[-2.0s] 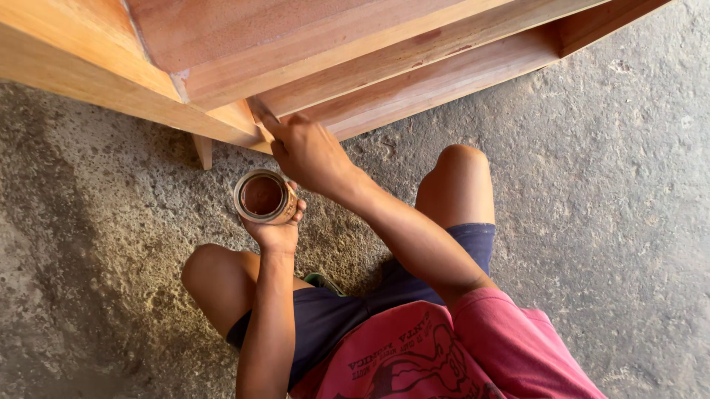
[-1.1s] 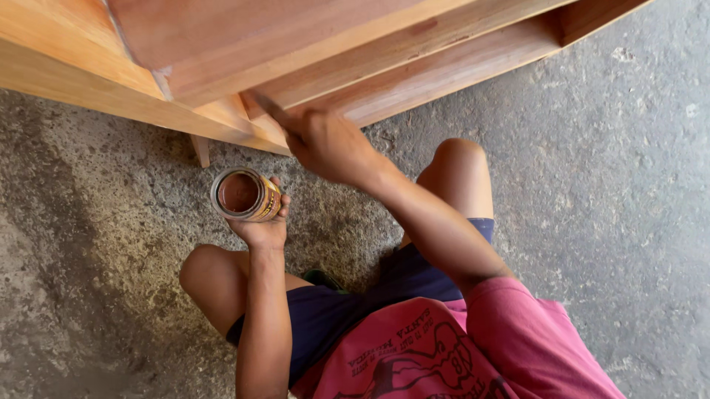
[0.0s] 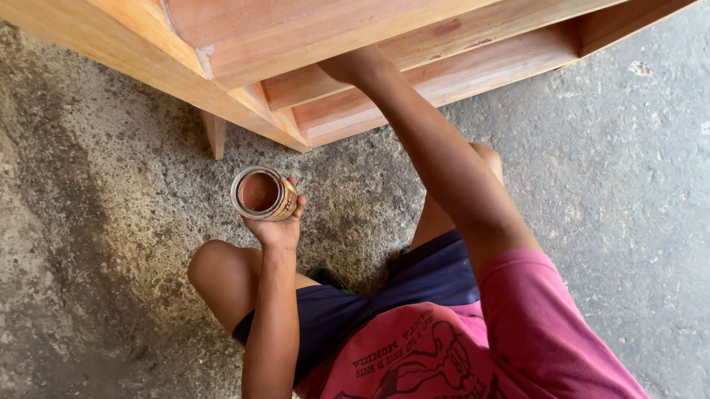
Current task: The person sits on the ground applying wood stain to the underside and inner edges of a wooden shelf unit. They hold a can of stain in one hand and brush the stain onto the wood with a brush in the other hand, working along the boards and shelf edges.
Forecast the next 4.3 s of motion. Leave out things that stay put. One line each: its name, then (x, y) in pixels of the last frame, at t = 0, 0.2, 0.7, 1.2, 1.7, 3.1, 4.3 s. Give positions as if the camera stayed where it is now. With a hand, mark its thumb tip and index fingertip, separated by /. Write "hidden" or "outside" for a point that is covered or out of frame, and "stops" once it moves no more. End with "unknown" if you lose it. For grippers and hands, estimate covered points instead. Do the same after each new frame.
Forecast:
metal knife with dark handle: (313, 103) (315, 102) (333, 107) (346, 146) (361, 151) (305, 126) (298, 126)
right hand: (299, 31)/(303, 37) (325, 90)/(319, 95) (345, 133)/(335, 107) (366, 171)/(361, 154) (373, 170)/(372, 160) (332, 146)/(323, 127) (321, 147)/(308, 130)

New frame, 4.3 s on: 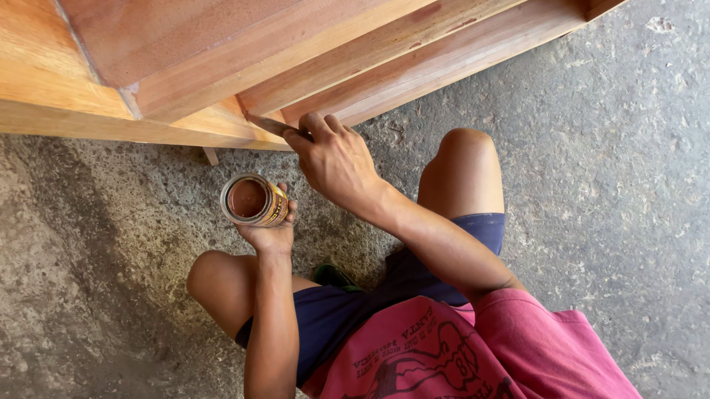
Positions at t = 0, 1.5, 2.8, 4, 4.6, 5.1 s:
small open yellow can of brown stain: (253, 201) (255, 200) (289, 188) (322, 194) (350, 178) (380, 183)
metal knife with dark handle: (280, 129) (286, 104) (369, 136) (354, 149) (390, 166) (441, 205)
left hand: (227, 203)/(260, 179) (230, 201)/(261, 179) (269, 179)/(303, 166) (317, 175)/(339, 172) (371, 174)/(374, 162) (373, 148)/(406, 159)
right hand: (305, 148)/(291, 131) (304, 99)/(294, 99) (377, 149)/(378, 151) (356, 173)/(363, 162) (390, 184)/(391, 176) (444, 224)/(450, 215)

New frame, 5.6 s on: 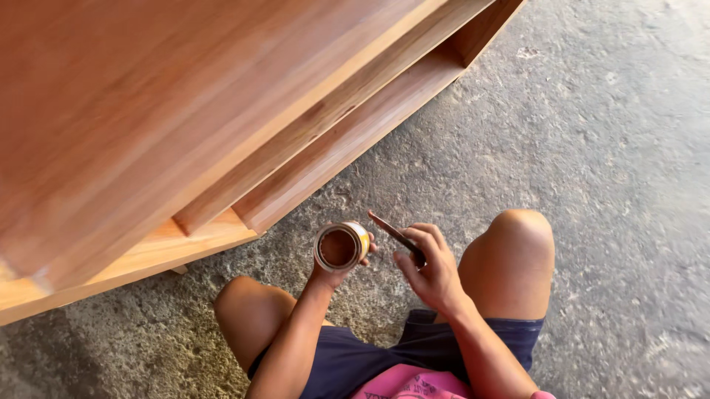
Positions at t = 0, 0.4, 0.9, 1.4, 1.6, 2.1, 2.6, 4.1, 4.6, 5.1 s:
small open yellow can of brown stain: (341, 246) (372, 255) (367, 258) (360, 256) (381, 249) (431, 216) (444, 202) (480, 130) (449, 112) (426, 121)
metal knife with dark handle: (398, 237) (393, 255) (384, 246) (383, 231) (410, 220) (475, 187) (491, 180) (492, 106) (471, 127) (465, 98)
left hand: (330, 222)/(359, 226) (352, 246)/(371, 242) (350, 247)/(358, 241) (329, 252)/(352, 242) (357, 238)/(372, 229) (396, 203)/(428, 201) (409, 190)/(439, 196) (470, 108)/(509, 112) (427, 96)/(470, 91) (419, 103)/(437, 93)
right hand: (399, 256)/(406, 235) (395, 288)/(401, 213) (393, 282)/(387, 207) (388, 279)/(374, 200) (408, 274)/(395, 195) (451, 244)/(462, 169) (462, 228)/(477, 160) (499, 116)/(498, 101) (472, 124)/(470, 109) (467, 104)/(465, 87)

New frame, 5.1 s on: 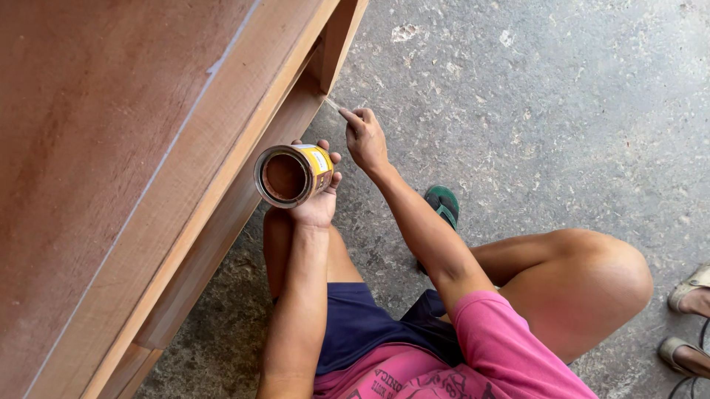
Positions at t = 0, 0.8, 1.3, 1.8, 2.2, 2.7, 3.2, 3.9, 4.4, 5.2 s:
small open yellow can of brown stain: (293, 174) (296, 182) (295, 181) (299, 178) (301, 177) (301, 179) (297, 187) (286, 194) (282, 197) (291, 189)
metal knife with dark handle: (338, 110) (338, 108) (340, 112) (340, 117) (341, 119) (345, 122) (336, 105) (327, 115) (335, 148) (331, 132)
left hand: (276, 158)/(296, 130) (265, 173)/(298, 139) (258, 178)/(297, 137) (259, 180)/(300, 135) (268, 167)/(304, 134) (269, 170)/(305, 137) (269, 176)/(301, 145) (271, 179)/(290, 152) (271, 180)/(287, 155) (276, 176)/(298, 150)
right hand: (344, 116)/(335, 97) (342, 122)/(333, 97) (341, 123)/(335, 100) (340, 132)/(332, 104) (343, 134)/(338, 109) (347, 134)/(340, 111) (338, 118)/(328, 99) (326, 122)/(324, 101) (336, 150)/(333, 133) (340, 133)/(336, 122)

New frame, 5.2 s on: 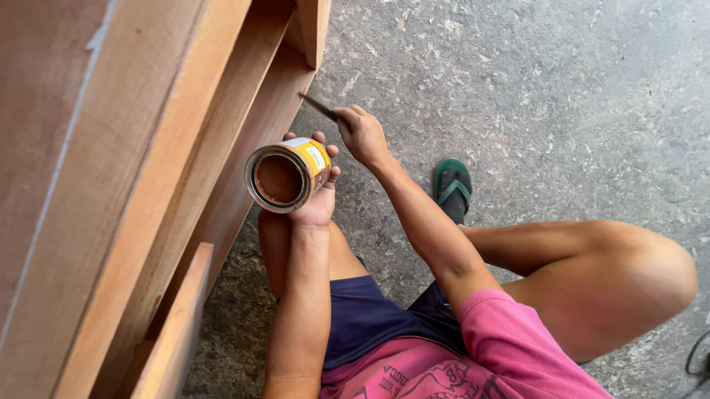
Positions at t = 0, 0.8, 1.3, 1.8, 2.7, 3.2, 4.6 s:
small open yellow can of brown stain: (286, 175) (305, 140) (323, 134) (335, 156) (371, 94) (348, 89) (344, 89)
metal knife with dark handle: (324, 110) (387, 82) (376, 113) (384, 65) outside (424, 0) outside
left hand: (269, 162)/(290, 133) (272, 130)/(309, 102) (289, 148)/(304, 120) (309, 159)/(336, 124) (330, 87)/(363, 58) (310, 94)/(339, 61) (306, 95)/(328, 73)
right hand: (334, 110)/(328, 99) (408, 71)/(408, 74) (434, 100)/(388, 107) (405, 61)/(400, 69) (452, 15)/(449, 11) (429, 16)/(426, 11) outside

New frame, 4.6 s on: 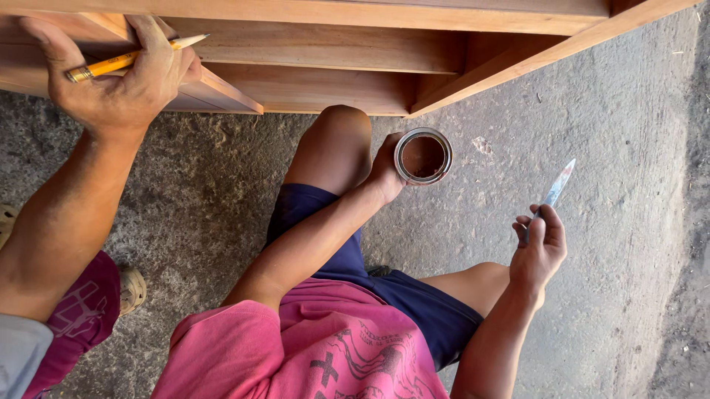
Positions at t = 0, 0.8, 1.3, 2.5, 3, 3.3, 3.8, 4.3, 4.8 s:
small open yellow can of brown stain: (420, 156) (428, 159) (426, 165) (412, 145) (401, 141) (400, 146) (372, 158) (336, 132) (336, 127)
metal knife with dark handle: (551, 197) (537, 239) (481, 206) (504, 195) (447, 153) (440, 94) (438, 91) (434, 90) (416, 83)
left hand: (403, 131)/(425, 139) (408, 132)/(437, 143) (402, 135)/(425, 137) (381, 124)/(408, 128) (374, 126)/(406, 130) (372, 124)/(399, 128) (352, 133)/(382, 128) (310, 119)/(349, 99) (309, 117)/(351, 99)
right hand: (537, 219)/(543, 206) (559, 264)/(566, 246) (495, 209)/(498, 197) (500, 264)/(508, 224) (451, 190)/(460, 156) (436, 115)/(451, 70) (450, 112)/(448, 75) (429, 113)/(421, 72) (422, 110)/(416, 75)

